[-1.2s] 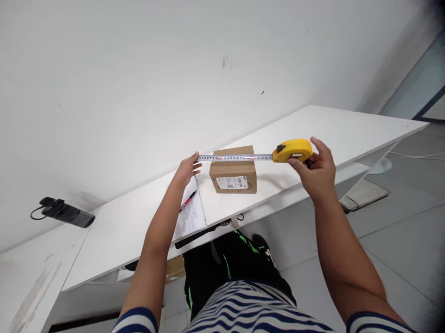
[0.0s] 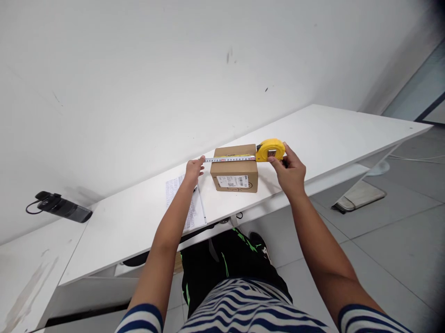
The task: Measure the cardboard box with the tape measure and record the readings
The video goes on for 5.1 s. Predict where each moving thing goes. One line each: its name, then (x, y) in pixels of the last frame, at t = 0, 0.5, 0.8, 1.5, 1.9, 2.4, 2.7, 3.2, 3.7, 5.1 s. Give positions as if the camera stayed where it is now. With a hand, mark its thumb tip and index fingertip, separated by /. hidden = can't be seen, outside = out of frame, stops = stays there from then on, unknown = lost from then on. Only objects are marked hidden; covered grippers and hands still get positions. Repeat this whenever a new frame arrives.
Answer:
yellow tape measure: (270, 151) (272, 152) (272, 152) (238, 188) (224, 173) (228, 173) (230, 173) (231, 173) (234, 178) (242, 183)
cardboard box: (234, 169) (234, 169) (234, 169) (234, 169) (234, 169) (234, 169) (234, 169) (234, 169) (234, 169) (206, 177)
left hand: (205, 155)/(202, 163) (219, 155)/(210, 164) (221, 155)/(211, 164) (232, 133)/(227, 142) (241, 142)/(233, 143) (239, 139)/(231, 140) (239, 139)/(232, 145) (238, 139)/(232, 144) (237, 133)/(231, 144) (207, 200)/(190, 183)
right hand: (270, 158)/(282, 144) (270, 160)/(284, 144) (270, 161)/(284, 145) (235, 198)/(249, 181) (225, 183)/(230, 164) (223, 179)/(235, 160) (226, 180)/(238, 163) (226, 182)/(240, 165) (227, 186)/(242, 169) (227, 186)/(241, 179)

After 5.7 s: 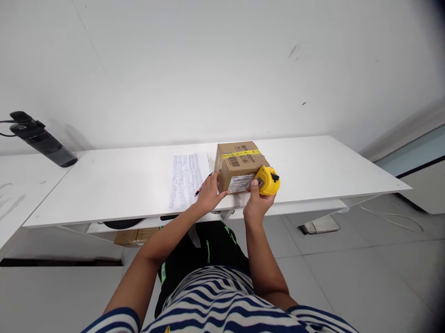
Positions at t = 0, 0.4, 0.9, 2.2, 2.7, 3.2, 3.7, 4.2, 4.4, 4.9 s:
yellow tape measure: (268, 181) (273, 179) (258, 188) (281, 181) (240, 199) (158, 196) (197, 163) (205, 171) stops
cardboard box: (239, 166) (248, 161) stops
red and black pen: (198, 191) (198, 191) (198, 191) (198, 191) (198, 191) (185, 179) (220, 184) (213, 185) stops
left hand: (229, 193)/(219, 170) (222, 166)/(220, 161) (252, 188)/(237, 187) (230, 136)/(221, 144) (233, 190)/(223, 198) (166, 192)/(168, 195) (203, 168)/(193, 167) (211, 181)/(198, 173) stops
right hand: (254, 179)/(267, 176) (257, 182)/(274, 176) (252, 199)/(254, 179) (267, 189)/(302, 176) (235, 207)/(254, 190) (191, 174)/(189, 169) (212, 169)/(208, 175) (200, 185)/(206, 194) (201, 186)/(208, 194) (200, 185)/(204, 194)

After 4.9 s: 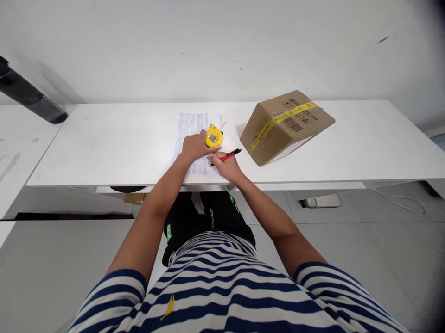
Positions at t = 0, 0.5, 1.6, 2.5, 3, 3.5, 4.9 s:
yellow tape measure: (214, 137) (214, 137) (214, 137) (229, 146) (333, 177) (358, 174) (365, 156)
cardboard box: (286, 127) (286, 127) (286, 127) (286, 127) (312, 119) (289, 147) (284, 139)
red and black pen: (227, 156) (227, 157) (228, 155) (194, 141) stops
left hand: (220, 149)/(206, 140) (219, 149)/(204, 140) (220, 148)/(205, 140) (239, 163)/(248, 140) (327, 150)/(299, 133) (270, 166)/(283, 134) unknown
right hand: (209, 154)/(212, 164) (209, 155)/(214, 166) (212, 155)/(220, 164) (218, 180)/(243, 157) (323, 180)/(337, 175) (356, 175)/(352, 168) (354, 164)/(384, 143)

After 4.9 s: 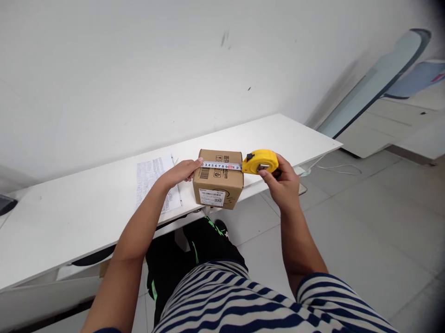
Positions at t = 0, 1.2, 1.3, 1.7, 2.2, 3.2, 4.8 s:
yellow tape measure: (261, 163) (247, 179) (243, 179) (236, 188) (225, 180) (225, 175) (244, 174)
cardboard box: (218, 179) (218, 179) (218, 179) (218, 179) (218, 179) (218, 179) (202, 180)
right hand: (257, 170)/(266, 152) (245, 194)/(257, 174) (240, 195)/(254, 175) (224, 201)/(247, 190) (216, 189)/(236, 185) (213, 185)/(233, 180) (254, 180)/(241, 170)

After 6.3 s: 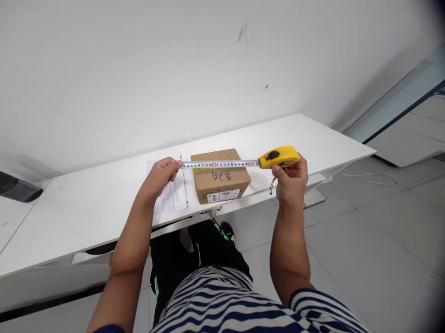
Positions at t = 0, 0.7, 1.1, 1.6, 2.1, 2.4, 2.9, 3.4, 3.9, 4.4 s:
yellow tape measure: (280, 157) (256, 155) (257, 156) (260, 157) (258, 156) (241, 197) (154, 266) (139, 258) (165, 171) (172, 173)
red and black pen: (164, 189) (164, 189) (164, 189) (164, 189) (164, 189) (164, 189) (164, 189) (168, 189) (198, 193) (190, 195)
left hand: (183, 163)/(176, 173) (197, 168)/(190, 180) (196, 168)/(191, 182) (195, 168)/(193, 183) (195, 168)/(190, 181) (178, 204)/(174, 221) (136, 259)/(161, 250) (129, 249)/(141, 234) (169, 168)/(162, 165) (181, 174)/(172, 166)
right hand: (269, 167)/(287, 153) (251, 163)/(262, 146) (254, 165)/(262, 147) (257, 165)/(265, 148) (257, 164)/(265, 150) (234, 205)/(247, 180) (162, 274)/(151, 262) (176, 181)/(173, 179) (174, 189)/(177, 193) (172, 197)/(187, 200)

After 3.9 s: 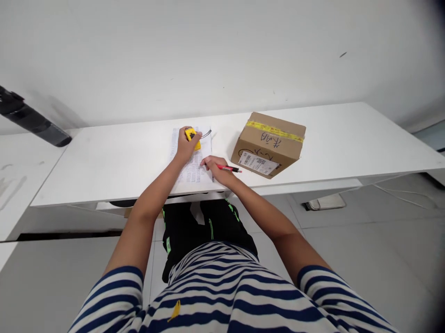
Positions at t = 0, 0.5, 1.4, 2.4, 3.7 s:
yellow tape measure: (193, 138) (199, 142) (198, 141) (198, 141) (182, 130)
red and black pen: (226, 167) (215, 167) (216, 166) (216, 167) (201, 167)
left hand: (198, 135)/(190, 130) (208, 144)/(199, 134) (207, 143)/(199, 135) (207, 143)/(199, 134) (195, 127)/(181, 120)
right hand: (204, 157)/(203, 163) (198, 165)/(212, 173) (201, 166)/(214, 172) (200, 165)/(213, 172) (203, 163)/(199, 155)

